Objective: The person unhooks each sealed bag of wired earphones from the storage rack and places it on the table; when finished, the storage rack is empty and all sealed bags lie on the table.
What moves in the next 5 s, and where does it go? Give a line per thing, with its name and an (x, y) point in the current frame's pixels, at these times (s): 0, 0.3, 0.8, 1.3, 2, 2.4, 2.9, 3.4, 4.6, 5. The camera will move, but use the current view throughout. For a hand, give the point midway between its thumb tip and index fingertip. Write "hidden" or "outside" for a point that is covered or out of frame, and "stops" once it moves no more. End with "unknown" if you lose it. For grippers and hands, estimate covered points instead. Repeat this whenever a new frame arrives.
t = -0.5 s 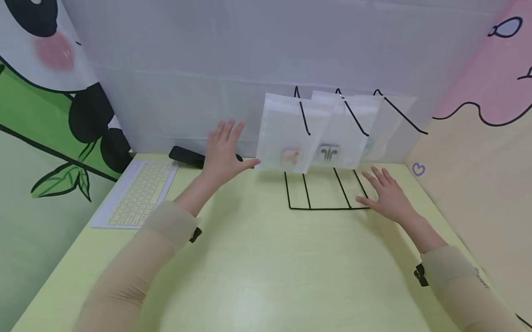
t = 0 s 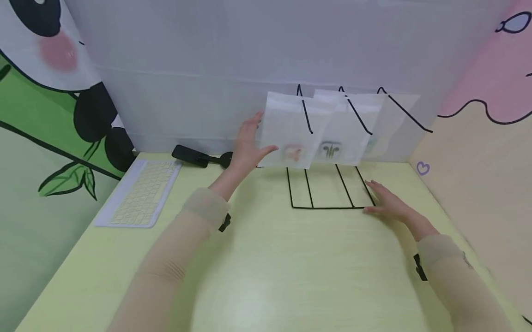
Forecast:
white bag of pink earphones: (292, 132) (294, 133) (293, 134) (290, 135) (290, 139) (286, 140) (286, 142) (284, 145) (275, 169) (246, 177)
left hand: (262, 130) (264, 129) (265, 133) (265, 136) (270, 137) (271, 138) (269, 141) (266, 143) (257, 163) (228, 170)

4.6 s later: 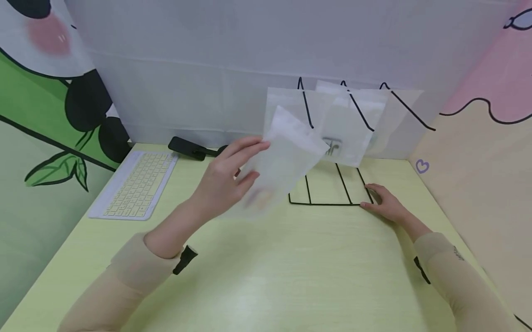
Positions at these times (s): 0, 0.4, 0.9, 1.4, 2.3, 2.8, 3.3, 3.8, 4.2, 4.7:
white bag of pink earphones: (274, 166) (242, 175) (212, 186) (200, 192) (202, 198) (205, 193) (195, 185) stops
white bag of blue earphones: (293, 106) (293, 106) (293, 106) (293, 106) (293, 106) (293, 106) (293, 106) (293, 106) (293, 106) (294, 124)
left hand: (255, 158) (225, 166) (191, 171) (178, 173) (181, 194) (184, 190) (193, 175) (235, 143) (263, 130) (274, 125)

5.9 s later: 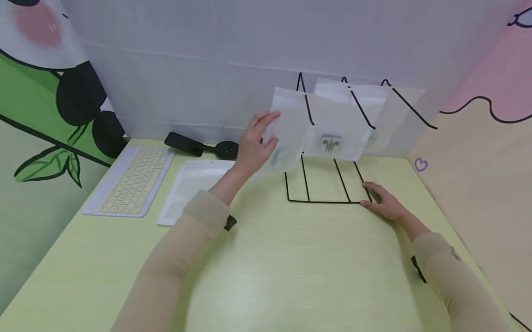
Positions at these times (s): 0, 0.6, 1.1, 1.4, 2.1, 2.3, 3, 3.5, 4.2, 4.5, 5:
white bag of blue earphones: (286, 132) (283, 138) (282, 142) (281, 145) (282, 160) (274, 161) (241, 185) (210, 213) (160, 247) (158, 260) (167, 276)
left hand: (271, 125) (270, 129) (266, 133) (265, 135) (265, 148) (260, 150) (226, 168) (190, 192) (140, 218) (136, 230) (142, 253)

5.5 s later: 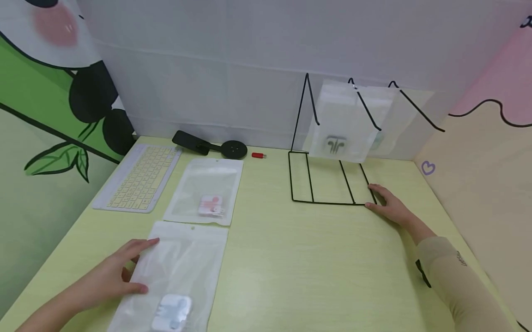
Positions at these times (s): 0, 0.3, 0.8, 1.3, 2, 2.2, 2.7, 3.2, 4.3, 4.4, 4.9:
white bag of blue earphones: (175, 279) (177, 281) (177, 280) (161, 253) stops
left hand: (150, 262) (150, 267) (150, 258) (206, 198) (291, 149) (302, 139) (314, 133) (318, 136) (314, 139) (314, 139) (309, 134)

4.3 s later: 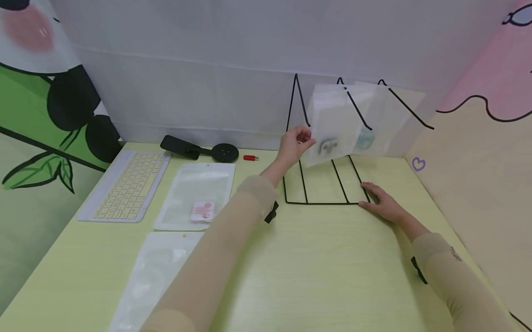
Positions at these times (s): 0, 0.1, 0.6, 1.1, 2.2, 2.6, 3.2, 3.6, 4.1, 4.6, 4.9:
white bag of gray earphones: (334, 125) (334, 125) (328, 123) (327, 124) (324, 133) (326, 136) (327, 140) (326, 139) (327, 140) (329, 139) (331, 143)
left hand: (306, 139) (305, 139) (300, 135) (301, 133) (301, 140) (299, 139) (295, 138) (295, 139) stops

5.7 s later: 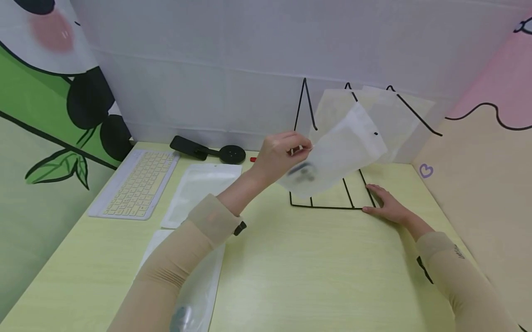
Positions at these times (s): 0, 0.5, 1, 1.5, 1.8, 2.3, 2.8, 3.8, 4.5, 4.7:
white bag of gray earphones: (336, 153) (332, 154) (315, 164) (300, 179) (289, 182) (276, 191) (269, 212) (265, 251) (264, 264) (264, 263)
left hand: (301, 149) (297, 150) (285, 160) (275, 165) (269, 171) (255, 190) (247, 209) (234, 248) (226, 260) (227, 254)

